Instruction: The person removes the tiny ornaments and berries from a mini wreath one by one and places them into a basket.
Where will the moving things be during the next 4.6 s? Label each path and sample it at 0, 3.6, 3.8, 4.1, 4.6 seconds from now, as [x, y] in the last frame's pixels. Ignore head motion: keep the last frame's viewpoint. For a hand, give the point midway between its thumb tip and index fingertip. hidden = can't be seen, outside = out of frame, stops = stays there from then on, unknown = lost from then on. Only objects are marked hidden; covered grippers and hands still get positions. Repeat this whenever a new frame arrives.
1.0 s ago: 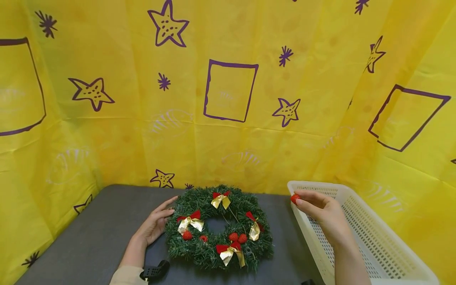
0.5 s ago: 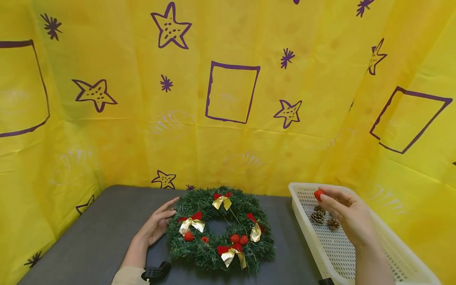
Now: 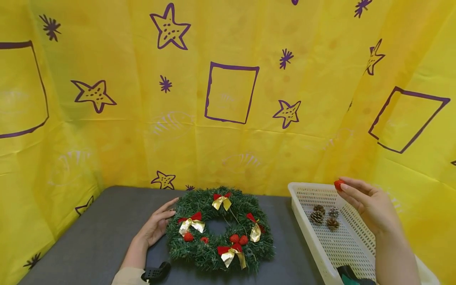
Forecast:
red berry ornament: [339, 185] [325, 216] stops
right hand: [341, 185] [361, 195] [356, 190] [348, 183] [335, 183]

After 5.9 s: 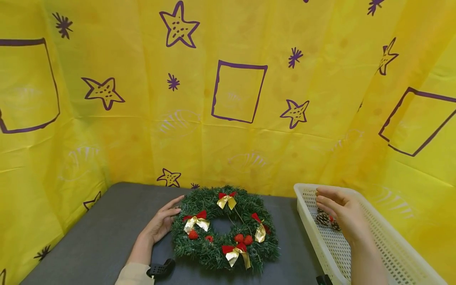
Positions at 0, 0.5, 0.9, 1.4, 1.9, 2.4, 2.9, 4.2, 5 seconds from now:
red berry ornament: [249, 240] [249, 240] [249, 240] [249, 240] [249, 240] [249, 240] [249, 240] [249, 239] [254, 232]
right hand: [316, 195] [309, 197] [298, 198] [282, 204] [265, 212] [253, 224] [246, 235] [245, 239] [250, 232]

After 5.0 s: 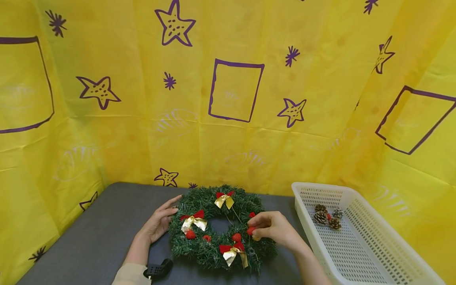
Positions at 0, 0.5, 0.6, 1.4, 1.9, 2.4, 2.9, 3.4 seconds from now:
red berry ornament: [252, 231] [258, 223] [259, 222] [275, 210] [286, 205] [301, 199] [316, 197] [330, 196]
right hand: [248, 232] [255, 223] [256, 221] [273, 211] [284, 205] [300, 199] [315, 197] [330, 198]

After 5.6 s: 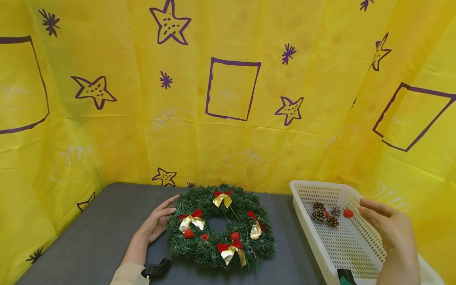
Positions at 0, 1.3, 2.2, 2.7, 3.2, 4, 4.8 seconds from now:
right hand: [359, 207] [353, 203] [327, 196] [312, 196] [293, 198] [267, 206] [243, 222]

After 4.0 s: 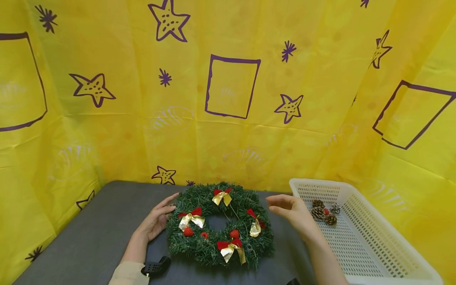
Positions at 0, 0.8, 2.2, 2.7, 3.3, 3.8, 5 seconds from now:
red berry ornament: [234, 234] [234, 234] [234, 234] [235, 233] [236, 230] [237, 227] [251, 209]
right hand: [266, 205] [242, 220] [229, 236] [229, 236] [232, 233] [233, 229] [248, 208]

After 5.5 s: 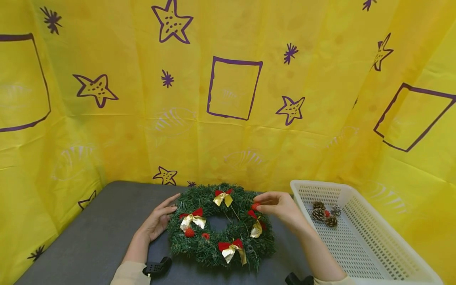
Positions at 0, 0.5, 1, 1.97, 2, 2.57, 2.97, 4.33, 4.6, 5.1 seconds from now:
red berry ornament: [256, 207] [266, 195] [277, 184] [302, 183] [303, 183] [314, 187] [319, 190] hidden hidden hidden
right hand: [253, 205] [263, 194] [276, 184] [302, 182] [303, 182] [314, 187] [319, 190] unknown

